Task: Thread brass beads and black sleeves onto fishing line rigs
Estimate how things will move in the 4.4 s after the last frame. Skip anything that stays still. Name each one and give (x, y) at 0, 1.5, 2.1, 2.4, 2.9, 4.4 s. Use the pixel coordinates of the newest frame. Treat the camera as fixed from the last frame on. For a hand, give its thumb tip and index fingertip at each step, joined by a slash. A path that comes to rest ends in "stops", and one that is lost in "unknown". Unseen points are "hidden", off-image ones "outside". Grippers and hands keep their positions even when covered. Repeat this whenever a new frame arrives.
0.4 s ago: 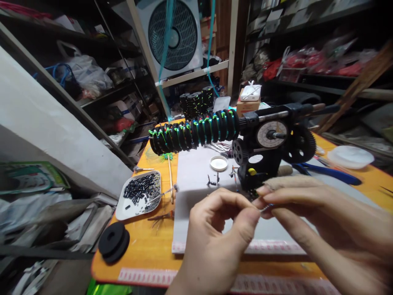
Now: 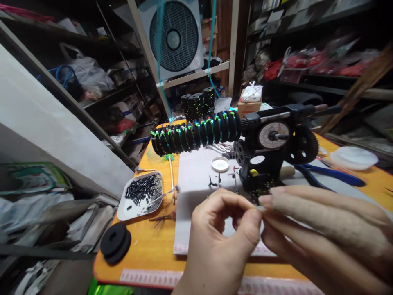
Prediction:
thin fishing line rig with small beads and sleeves: (260, 209) (255, 212) (259, 221) (256, 225) (252, 228) (257, 236)
left hand: (258, 208)/(257, 218) (242, 214)/(248, 220) (248, 222)/(259, 229) (246, 223)/(254, 232) (238, 226)/(248, 235) (253, 235)/(247, 242)
right hand: (273, 236)/(257, 223) (254, 230)/(262, 214) (264, 224)/(263, 229) (262, 220)/(261, 230) (258, 228)/(259, 241) (263, 242)/(250, 227)

